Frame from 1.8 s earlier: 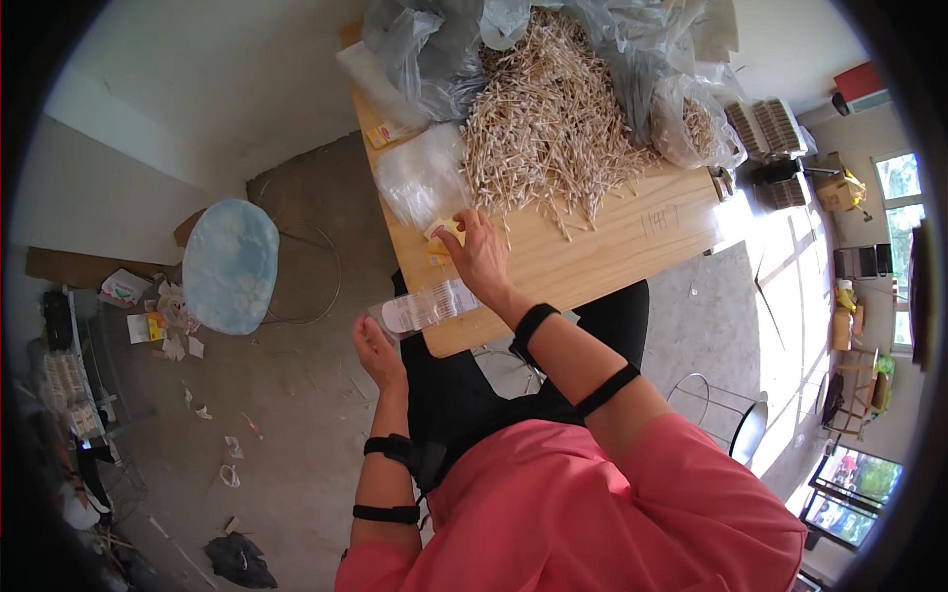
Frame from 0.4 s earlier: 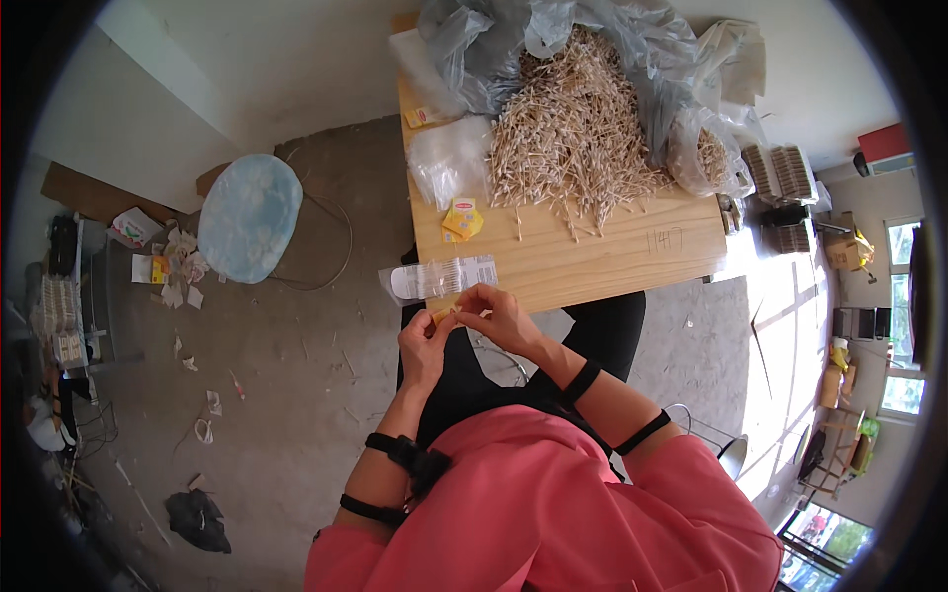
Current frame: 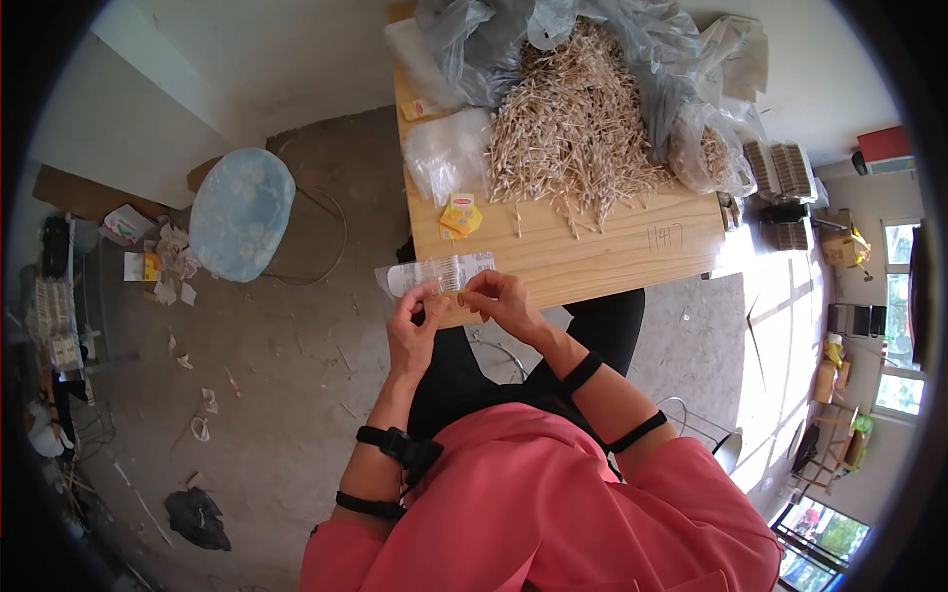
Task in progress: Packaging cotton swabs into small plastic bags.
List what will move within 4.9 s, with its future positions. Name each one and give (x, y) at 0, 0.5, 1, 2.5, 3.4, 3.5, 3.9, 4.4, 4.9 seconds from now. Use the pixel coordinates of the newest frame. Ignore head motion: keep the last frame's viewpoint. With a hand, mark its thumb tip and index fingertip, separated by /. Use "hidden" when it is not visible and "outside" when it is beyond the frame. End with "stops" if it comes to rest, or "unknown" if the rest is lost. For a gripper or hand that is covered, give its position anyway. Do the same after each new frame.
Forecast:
small yellow label card: (450, 299) (445, 273) (431, 278) (423, 281) stops
left hand: (439, 300)/(431, 287) (400, 277)/(404, 280) (411, 277)/(411, 279) (401, 268)/(409, 277) (397, 267)/(408, 276) (397, 267)/(408, 276) (396, 267)/(405, 276) (395, 305)/(393, 291) (496, 260)/(499, 247)
right hand: (461, 300)/(463, 296) (455, 269)/(457, 259) (440, 266)/(446, 264) (464, 269)/(458, 260) (465, 265)/(458, 259) (462, 265)/(456, 260) (460, 265)/(459, 257) (521, 233)/(526, 233) (543, 248)/(545, 245)

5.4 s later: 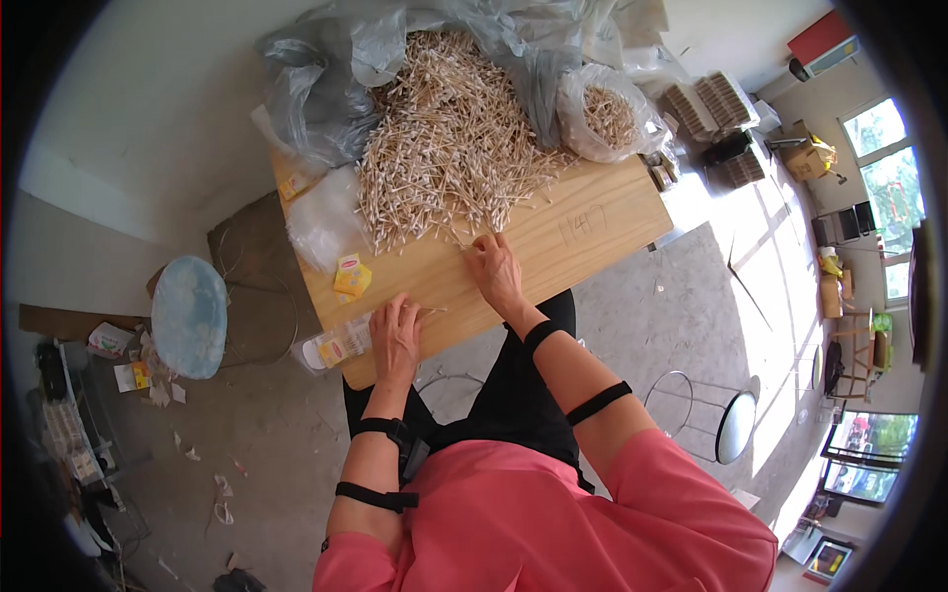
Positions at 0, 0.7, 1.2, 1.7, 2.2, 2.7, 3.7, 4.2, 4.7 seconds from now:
small bunch of cotton swabs: (430, 312) (411, 321) (427, 321) (428, 322) (423, 322) (424, 323) (429, 326) stops
left hand: (415, 320)/(415, 308) (414, 340)/(412, 333) (418, 339)/(412, 334) (419, 340)/(412, 335) (422, 343)/(415, 322) (422, 341)/(416, 327) (421, 343)/(419, 320) stops
right hand: (474, 253)/(480, 249) (424, 319)/(417, 313) (448, 297)/(449, 293) (444, 302)/(446, 297) (434, 309)/(436, 304) (437, 313)/(439, 310) (430, 302)/(433, 294) (435, 295)/(435, 290) (451, 305)/(452, 296)

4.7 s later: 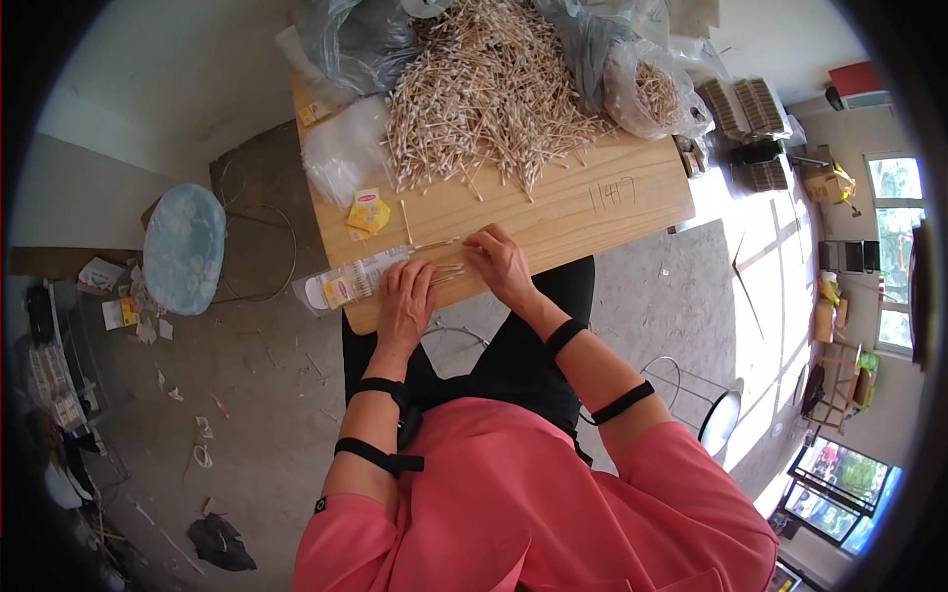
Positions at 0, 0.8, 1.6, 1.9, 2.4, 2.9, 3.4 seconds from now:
right hand: (468, 254)/(469, 245) (450, 215)/(454, 203) (456, 252)/(459, 251) (464, 241)/(465, 240) (416, 226)/(425, 224) (422, 206)/(431, 198) (446, 247)/(451, 244)

